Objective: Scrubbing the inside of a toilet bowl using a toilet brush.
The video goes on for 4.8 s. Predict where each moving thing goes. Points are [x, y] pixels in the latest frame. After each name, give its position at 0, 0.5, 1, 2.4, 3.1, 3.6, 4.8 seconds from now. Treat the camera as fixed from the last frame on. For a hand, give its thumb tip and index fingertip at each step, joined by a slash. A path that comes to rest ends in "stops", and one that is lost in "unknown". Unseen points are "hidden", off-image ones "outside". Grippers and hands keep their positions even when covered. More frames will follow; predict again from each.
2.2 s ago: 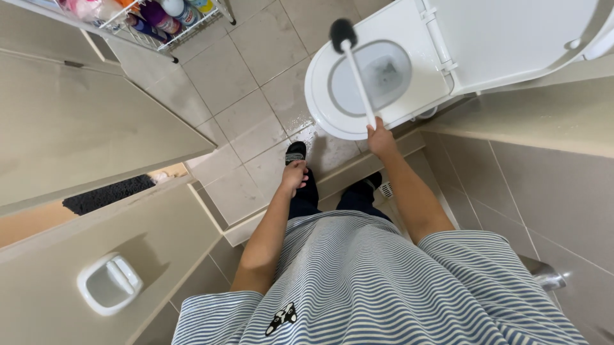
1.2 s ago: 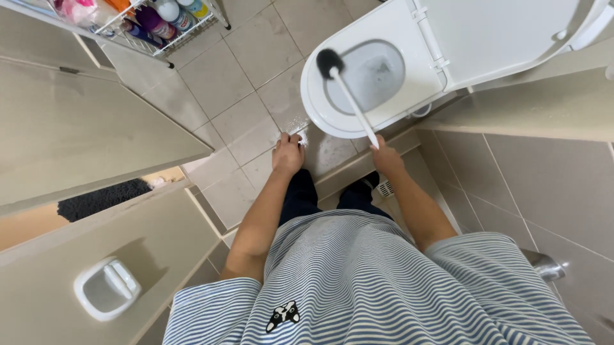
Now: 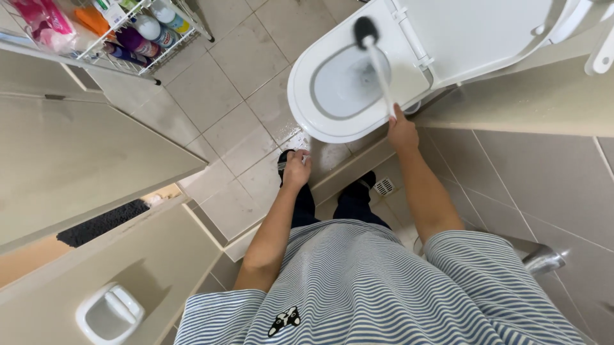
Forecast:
white toilet brush with black head: [379, 71] [343, 79] [360, 74] [368, 101] [370, 93] [365, 73] [360, 104]
right hand: [386, 119]/[391, 105] [369, 128]/[369, 113] [379, 126]/[382, 110] [386, 129]/[388, 118] [387, 125]/[389, 115] [386, 106]/[389, 94] [383, 134]/[381, 125]

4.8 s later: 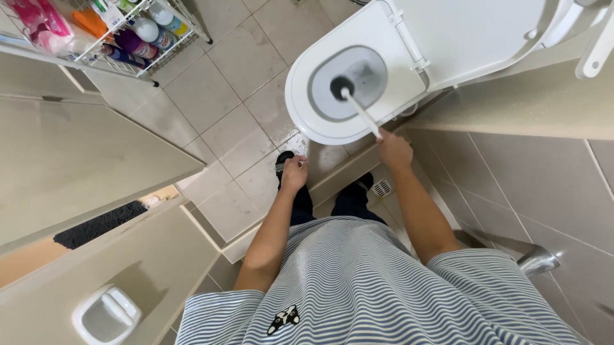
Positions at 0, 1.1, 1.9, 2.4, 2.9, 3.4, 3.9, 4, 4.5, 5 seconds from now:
white toilet brush with black head: [358, 108] [377, 89] [379, 64] [356, 82] [338, 104] [357, 111] [346, 118] [349, 110] [319, 111] [321, 126]
right hand: [380, 138]/[378, 129] [393, 132]/[397, 120] [387, 113]/[393, 103] [381, 122]/[383, 109] [371, 143]/[370, 129] [378, 145]/[379, 132] [362, 144]/[363, 135] [362, 145]/[365, 134] [352, 146]/[349, 133] [357, 165]/[353, 149]

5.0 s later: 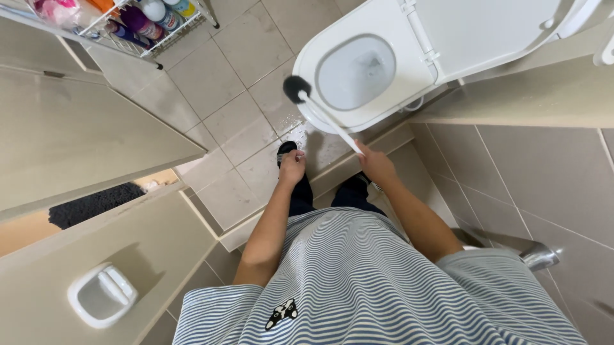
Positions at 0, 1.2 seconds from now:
white toilet brush with black head: [324, 116] [341, 108]
right hand: [359, 156]/[356, 140] [368, 150]/[368, 132]

